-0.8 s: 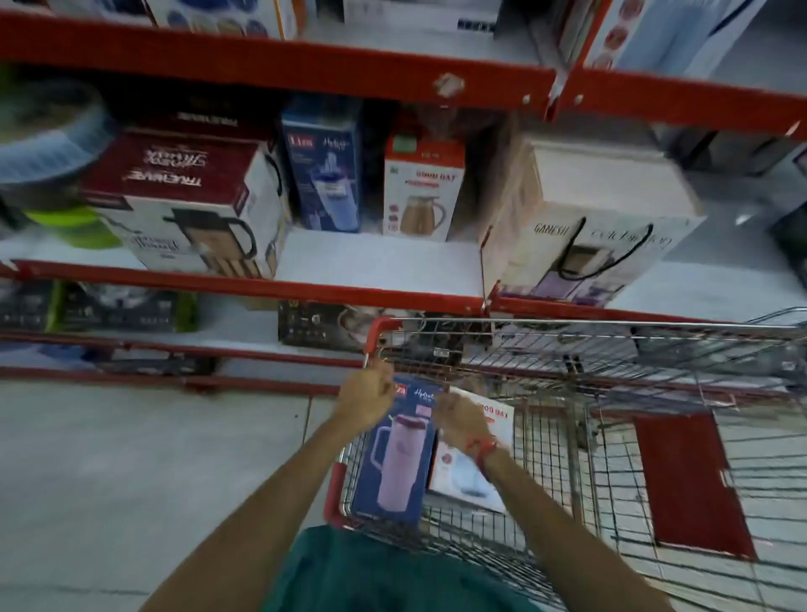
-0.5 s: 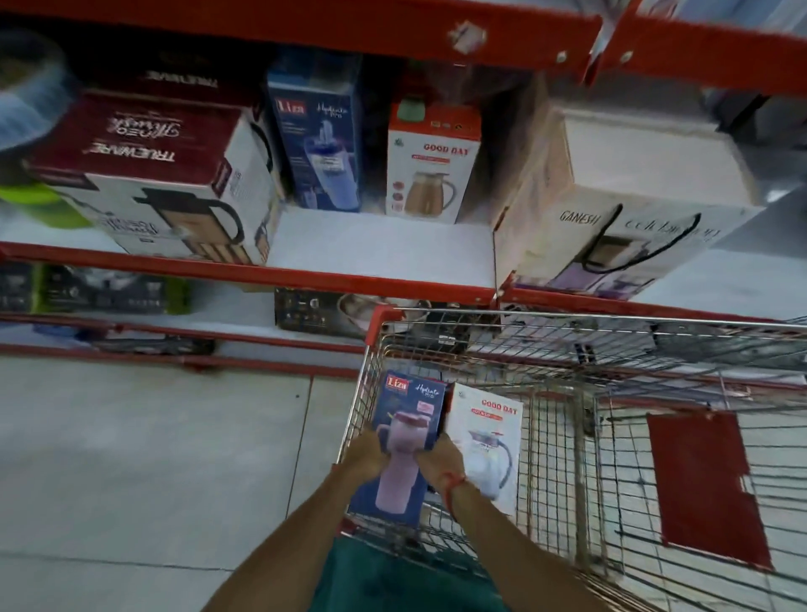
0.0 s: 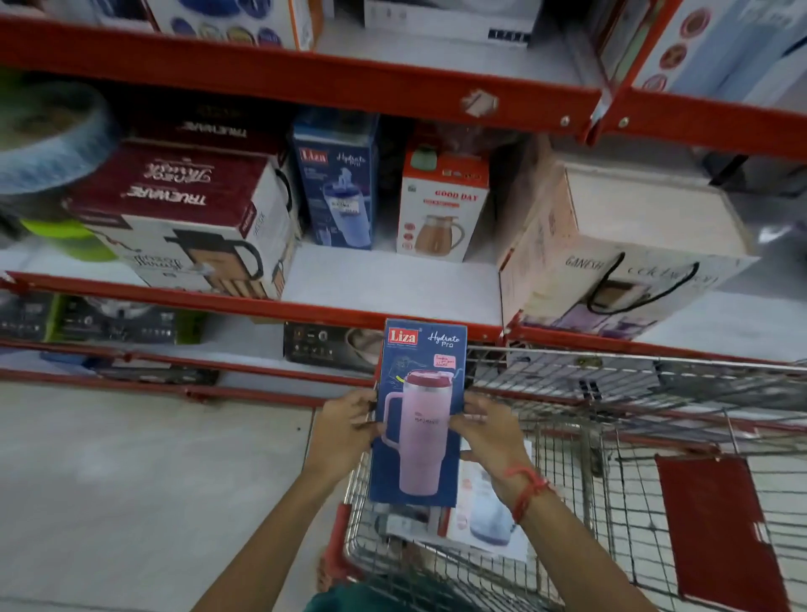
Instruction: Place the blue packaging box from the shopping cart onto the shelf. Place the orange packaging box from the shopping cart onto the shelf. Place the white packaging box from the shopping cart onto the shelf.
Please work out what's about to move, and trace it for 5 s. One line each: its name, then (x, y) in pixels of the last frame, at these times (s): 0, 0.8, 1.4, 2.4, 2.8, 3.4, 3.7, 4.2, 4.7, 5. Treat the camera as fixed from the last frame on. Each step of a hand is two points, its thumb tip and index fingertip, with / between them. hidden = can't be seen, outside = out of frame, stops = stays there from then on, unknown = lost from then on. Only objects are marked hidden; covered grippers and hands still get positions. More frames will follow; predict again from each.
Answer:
blue Liza tumbler box: (420, 413) (325, 215) (328, 223) stops
orange and white Good Day jug box: (489, 511) (486, 493) (483, 480) (460, 278) (446, 247) stops
white Rishabh casserole box: (410, 524) (410, 524) (410, 524) (410, 524) (410, 524) (456, 469) (447, 476) (464, 494) (446, 456) (481, 287)
left hand: (382, 430)/(386, 402) (298, 261)/(283, 241) (446, 454)/(436, 438) (409, 325)/(398, 309) (405, 294)/(391, 284) (418, 483)/(399, 455) (413, 504)/(397, 482) (406, 521)/(392, 488) (353, 455)/(339, 420) (367, 316)/(334, 271)
right hand: (448, 424)/(439, 405) (352, 257)/(374, 245) (495, 459)/(534, 466) (479, 334)/(501, 322) (471, 298)/(486, 283) (467, 498)/(507, 472) (478, 495)/(494, 495) (509, 513)/(521, 492) (515, 444)/(534, 410) (571, 306)/(607, 271)

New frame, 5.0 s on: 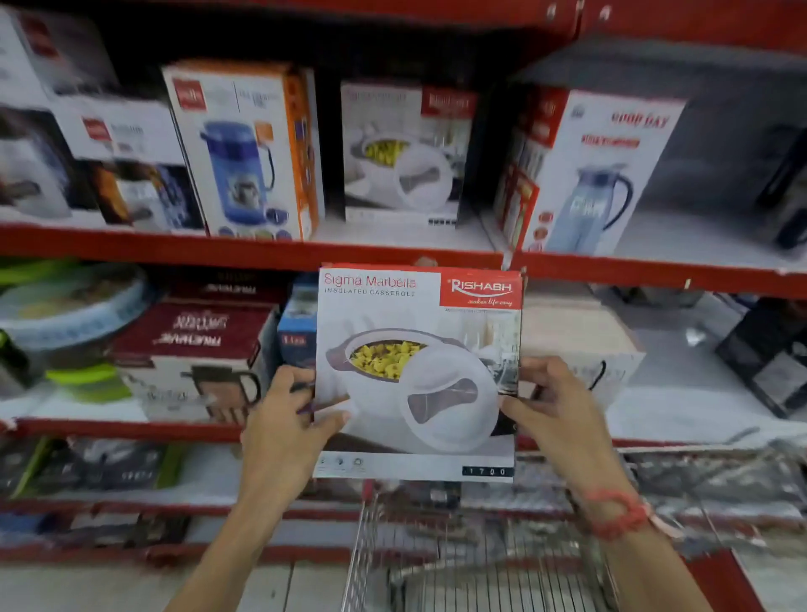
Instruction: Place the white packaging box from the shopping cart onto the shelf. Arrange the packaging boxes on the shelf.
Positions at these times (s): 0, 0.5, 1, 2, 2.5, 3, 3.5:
white Rishabh casserole box: (417, 374) (416, 151) (404, 174) (407, 176) (407, 176) (406, 173) (406, 181)
left hand: (352, 414)/(329, 381) (356, 189)/(328, 169) (329, 245)/(318, 215) (294, 341)/(274, 321) (379, 356)/(393, 369) (350, 221)/(333, 194) (343, 226)/(330, 193)
right hand: (494, 393)/(510, 366) (472, 186)/(502, 164) (432, 238)/(457, 202) (353, 369)/(376, 319) (416, 402)/(446, 349) (458, 230)/(481, 188) (433, 251)/(487, 180)

